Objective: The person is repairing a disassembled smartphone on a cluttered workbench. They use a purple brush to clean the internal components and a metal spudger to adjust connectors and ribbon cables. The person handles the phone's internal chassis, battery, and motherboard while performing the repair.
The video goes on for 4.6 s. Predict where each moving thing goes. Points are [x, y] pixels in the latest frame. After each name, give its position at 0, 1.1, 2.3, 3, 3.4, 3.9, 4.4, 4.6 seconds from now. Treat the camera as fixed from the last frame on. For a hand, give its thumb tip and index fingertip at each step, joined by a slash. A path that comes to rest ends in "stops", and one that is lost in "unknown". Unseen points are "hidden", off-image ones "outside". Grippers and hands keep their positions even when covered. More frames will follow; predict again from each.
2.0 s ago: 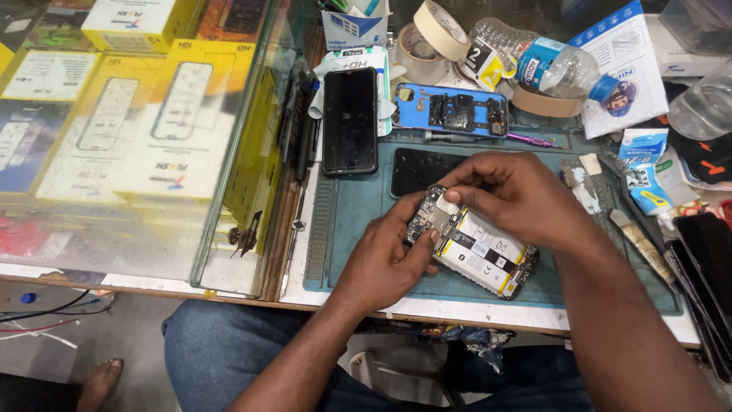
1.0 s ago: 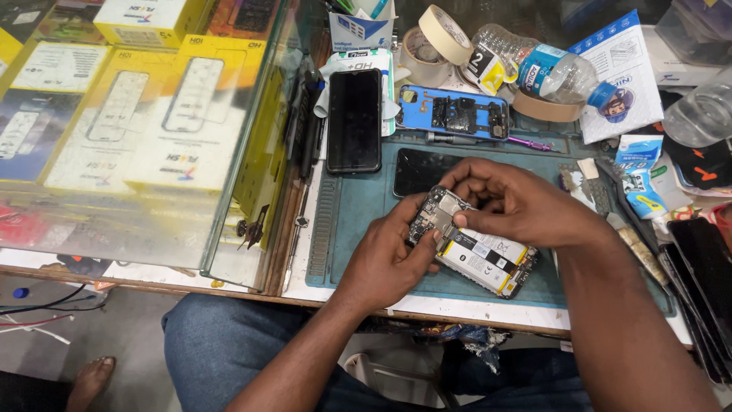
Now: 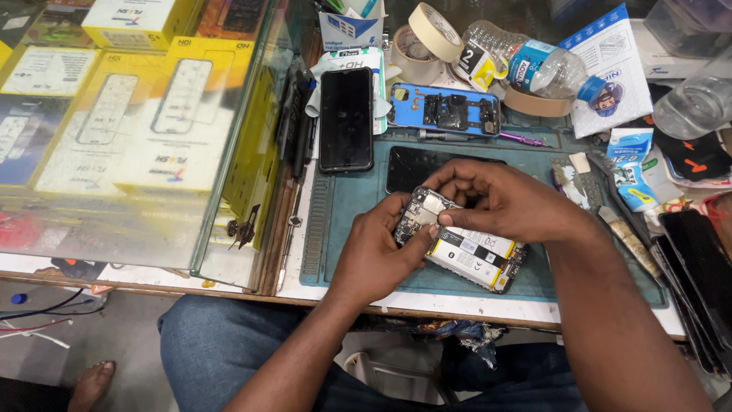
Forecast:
opened smartphone chassis with exposed battery: [460, 240] [450, 226] [457, 236] [458, 238] [460, 242] stops
left hand: [433, 229]/[426, 212] [418, 217]/[417, 197] [428, 227]/[426, 210] [429, 229]/[426, 214] stops
right hand: [442, 222]/[426, 193] [519, 227]/[507, 211] [525, 230]/[505, 231] [510, 257]/[504, 231] [499, 261]/[486, 220] [488, 240]/[487, 225] [505, 241]/[520, 237] [499, 242]/[505, 220]

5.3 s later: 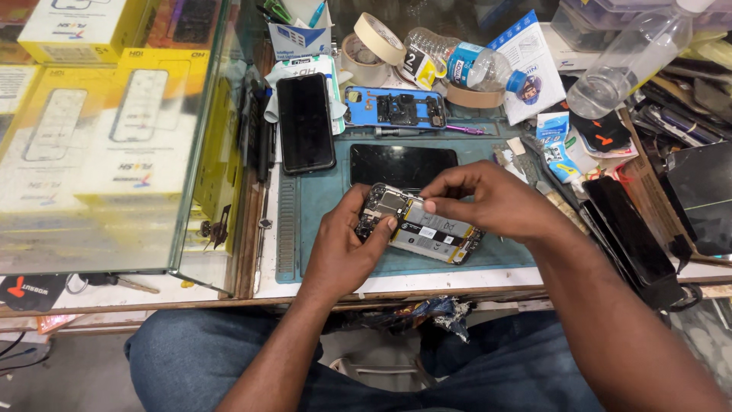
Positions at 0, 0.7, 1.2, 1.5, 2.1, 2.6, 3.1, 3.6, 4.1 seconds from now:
left hand: [394, 218]/[390, 200] [395, 220]/[391, 204] [394, 221]/[385, 203] [386, 231]/[376, 221] [383, 231]/[399, 195] [442, 263]/[456, 206] [436, 264]/[458, 213] [442, 263]/[465, 213] [439, 259]/[471, 212]
right hand: [427, 209]/[422, 206] [471, 225]/[460, 220] [479, 228]/[468, 217] [471, 228]/[464, 214] [464, 223]/[458, 214] [466, 223]/[460, 211] [489, 225]/[480, 210] [486, 227]/[484, 218] [489, 226]/[486, 213]

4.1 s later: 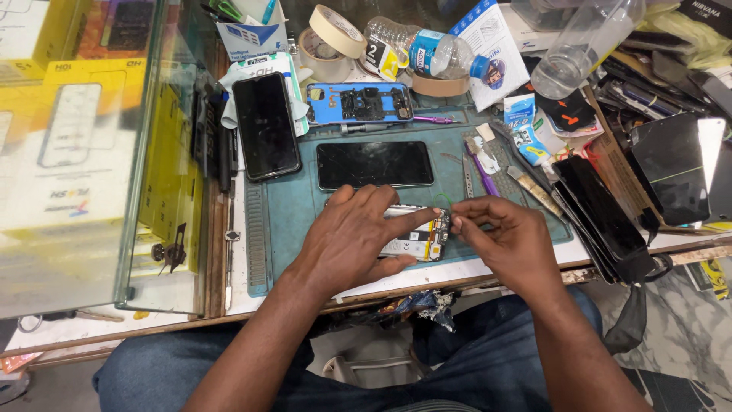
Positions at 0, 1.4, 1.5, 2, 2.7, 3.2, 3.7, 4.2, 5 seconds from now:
right hand: [457, 221]/[454, 208] [454, 220]/[446, 210] [454, 220]/[446, 212] [451, 229]/[445, 218] [449, 226]/[446, 215] [446, 225]/[444, 215] [447, 222]/[446, 213] [449, 222]/[452, 212] [442, 225]/[459, 211]

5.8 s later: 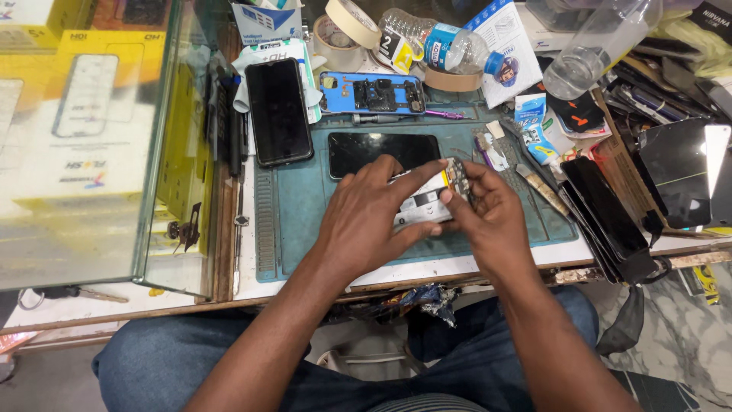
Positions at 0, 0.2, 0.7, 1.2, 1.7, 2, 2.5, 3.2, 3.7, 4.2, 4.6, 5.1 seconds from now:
left hand: [437, 231]/[442, 160] [427, 201]/[432, 143] [396, 147]/[402, 137] [396, 136]/[394, 133] [396, 137]/[396, 133] [396, 137]/[397, 134] [398, 133]/[396, 133] [401, 135]/[400, 134] [403, 135]/[400, 132] [403, 132]/[398, 133] [403, 133]/[397, 132] [402, 139]/[401, 121]
right hand: [445, 194]/[450, 167] [446, 176]/[451, 140] [425, 167]/[417, 132] [426, 168]/[414, 128] [424, 170]/[413, 127] [421, 169]/[421, 127] [423, 169]/[417, 135] [422, 167]/[423, 124] [421, 167]/[416, 136] [422, 167]/[417, 135] [420, 169]/[430, 122] [418, 171]/[415, 122]

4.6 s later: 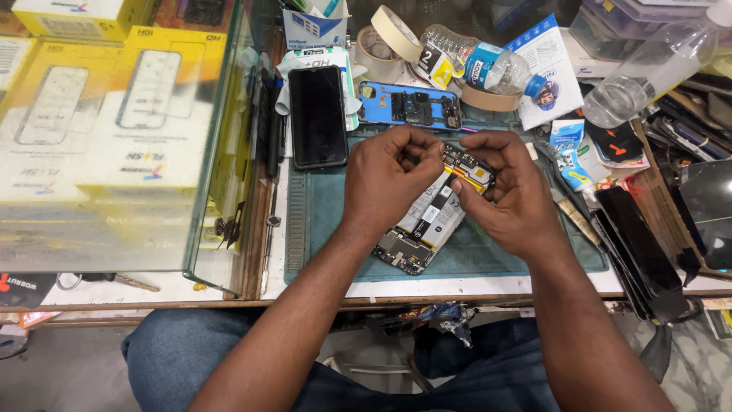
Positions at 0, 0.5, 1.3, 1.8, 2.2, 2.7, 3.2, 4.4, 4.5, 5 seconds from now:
left hand: [440, 150]/[434, 148] [440, 155]/[440, 138] [438, 151]/[441, 136] [437, 153]/[440, 138] [437, 154]/[443, 138] [439, 160]/[447, 141] stops
right hand: [454, 186]/[468, 140] [453, 187]/[455, 140] [453, 187]/[457, 142] [452, 188]/[448, 160] [454, 190]/[448, 154] [454, 191]/[474, 147] [454, 189]/[471, 149] [457, 189]/[453, 159] [457, 189]/[453, 159] [458, 190]/[474, 154]

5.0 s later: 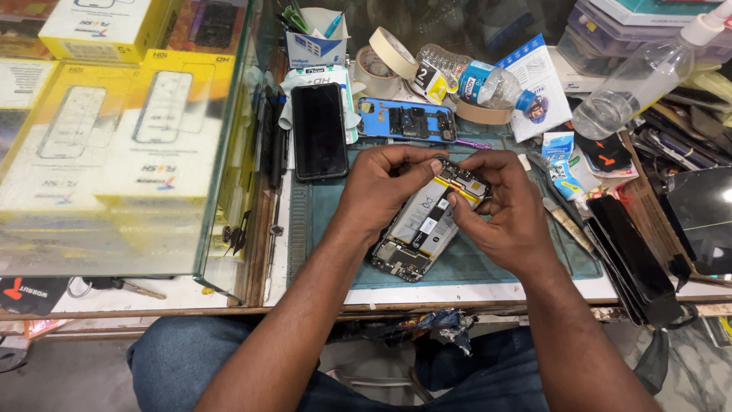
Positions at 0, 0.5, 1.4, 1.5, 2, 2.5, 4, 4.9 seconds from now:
right hand: [452, 198]/[466, 164] [449, 196]/[462, 165] [446, 197]/[444, 171] [447, 198]/[444, 170] [452, 204]/[453, 173] [454, 208]/[456, 183] [456, 200]/[481, 160] [453, 199]/[472, 157]

